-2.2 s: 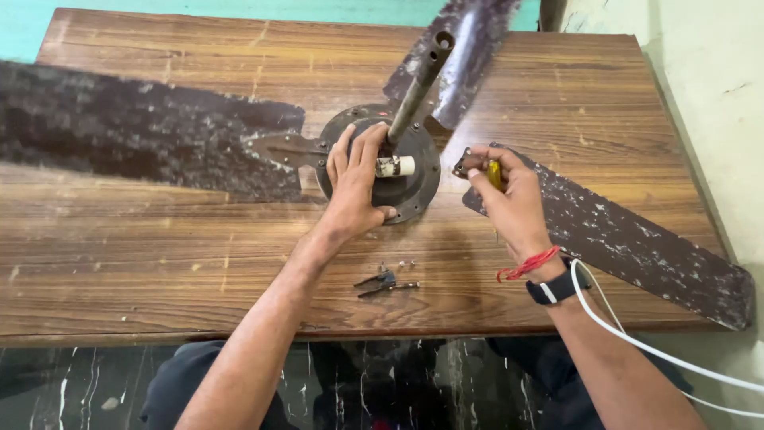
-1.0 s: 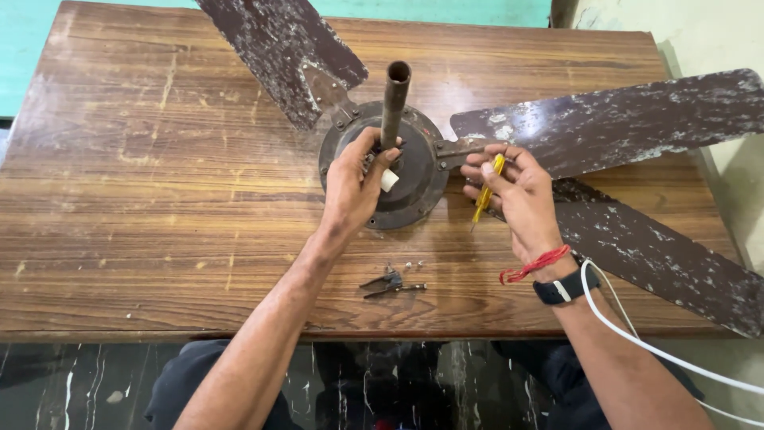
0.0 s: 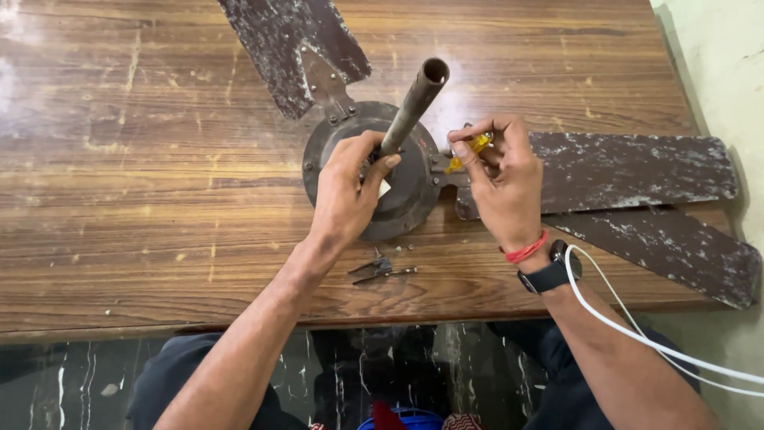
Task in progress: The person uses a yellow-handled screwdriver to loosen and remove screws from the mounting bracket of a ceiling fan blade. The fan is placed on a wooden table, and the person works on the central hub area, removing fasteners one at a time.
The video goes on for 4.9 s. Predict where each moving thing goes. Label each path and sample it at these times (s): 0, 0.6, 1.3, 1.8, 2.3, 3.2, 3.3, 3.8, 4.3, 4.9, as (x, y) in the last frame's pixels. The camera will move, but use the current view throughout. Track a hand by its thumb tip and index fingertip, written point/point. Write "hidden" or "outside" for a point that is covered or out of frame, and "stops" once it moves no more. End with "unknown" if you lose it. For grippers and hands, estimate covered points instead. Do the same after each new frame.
yellow-handled screwdriver: (467, 153) (462, 160) (455, 162) (453, 156) (447, 161) (453, 151) (454, 148) (451, 145) (447, 137) (444, 132)
ceiling fan with downrod: (375, 170) (373, 169) (372, 166) (370, 167) (370, 169) (373, 167) (372, 166) (370, 160) (368, 152) (370, 147)
left hand: (396, 158)/(390, 144) (417, 202)/(389, 134) (412, 199)/(374, 116) (412, 198)/(376, 118) (408, 199)/(379, 115) (422, 216)/(365, 125) (421, 216)/(366, 126) (416, 212)/(364, 127) (415, 208)/(364, 122) (415, 203)/(368, 118)
right hand: (458, 144)/(473, 132) (454, 152)/(467, 134) (450, 158)/(449, 142) (451, 148)/(452, 117) (450, 156)/(440, 143) (456, 145)/(453, 119) (456, 142)/(455, 115) (453, 144)/(456, 117) (449, 141)/(453, 114) (440, 138)/(447, 111)

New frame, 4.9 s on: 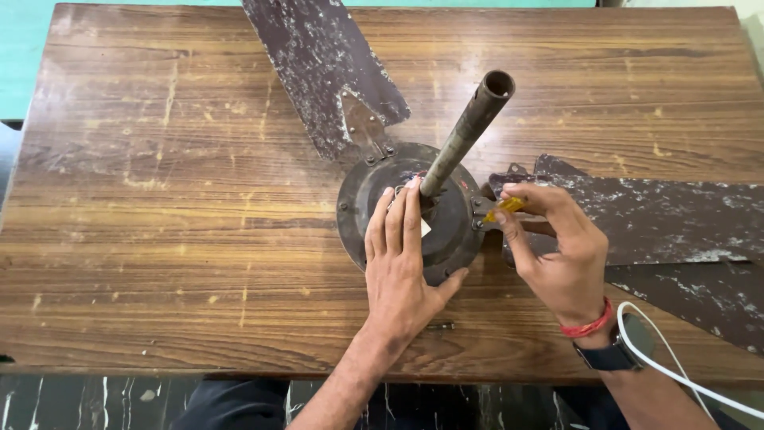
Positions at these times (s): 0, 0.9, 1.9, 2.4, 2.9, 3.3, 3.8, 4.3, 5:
yellow-handled screwdriver: (501, 209) (508, 220) (504, 219) (504, 218) (504, 217) (505, 218) (508, 217) (509, 218) (517, 214)
right hand: (495, 214)/(507, 187) (501, 217)/(510, 194) (507, 212)/(521, 197) (514, 213)/(526, 198) (519, 208)/(524, 194) (521, 209)/(531, 192) (523, 210)/(528, 196) (518, 213)/(529, 196) (524, 211)/(540, 191)

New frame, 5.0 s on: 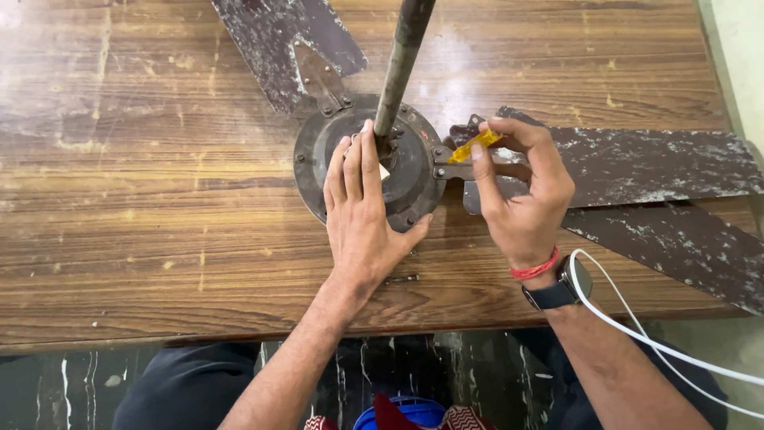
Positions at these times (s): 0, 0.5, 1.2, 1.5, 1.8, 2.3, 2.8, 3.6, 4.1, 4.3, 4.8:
right hand: (478, 146)/(492, 121) (464, 152)/(476, 125) (470, 155)/(489, 130) (479, 145)/(497, 117) (477, 146)/(490, 120) (468, 149)/(480, 125) (469, 148)/(479, 124) (477, 142)/(482, 122) (474, 145)/(482, 130) (480, 143)/(484, 121) (481, 141)/(483, 121)

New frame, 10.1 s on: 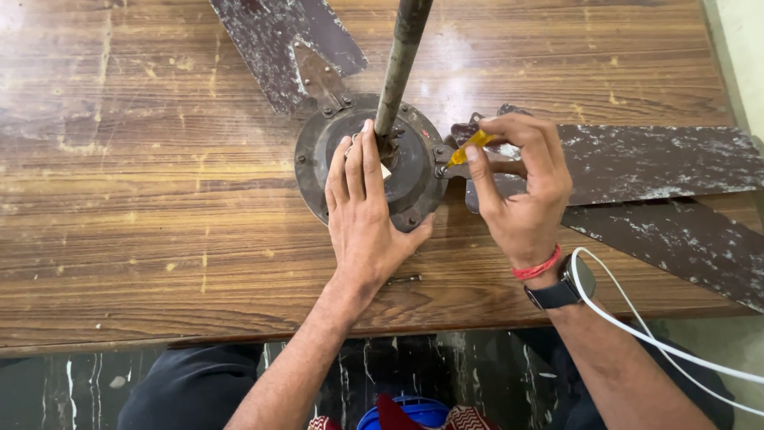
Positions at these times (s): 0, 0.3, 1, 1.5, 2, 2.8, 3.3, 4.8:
right hand: (472, 147)/(482, 128) (474, 147)/(482, 125) (476, 143)/(483, 124) (476, 145)/(483, 122) (474, 147)/(484, 122) (476, 145)/(485, 124) (473, 149)/(485, 122) (476, 143)/(489, 114)

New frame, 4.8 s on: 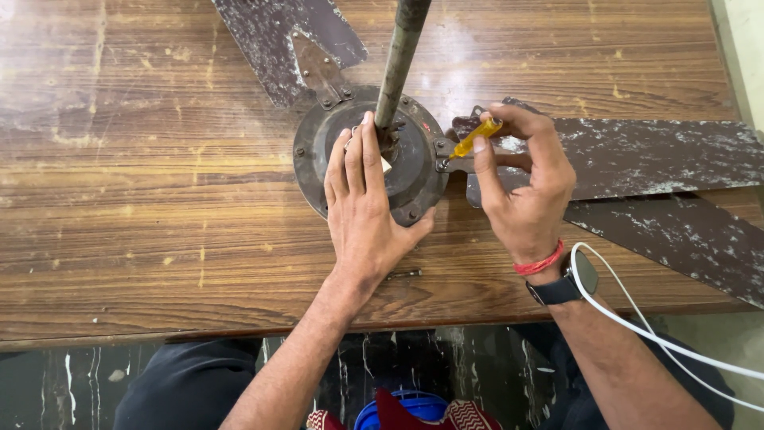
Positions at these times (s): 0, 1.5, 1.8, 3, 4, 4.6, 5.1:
yellow-handled screwdriver: (472, 140) (469, 141) (471, 140) (509, 132) (488, 218) stops
small bracket screw: (443, 164) (443, 163) (442, 163) (444, 162) (460, 214) (428, 256) (426, 255)
right hand: (478, 137)/(492, 107) (470, 140)/(482, 118) (476, 134)/(485, 106) (504, 134)/(489, 114) (464, 221)/(463, 209) (431, 261)/(427, 238) (472, 225)/(459, 222)

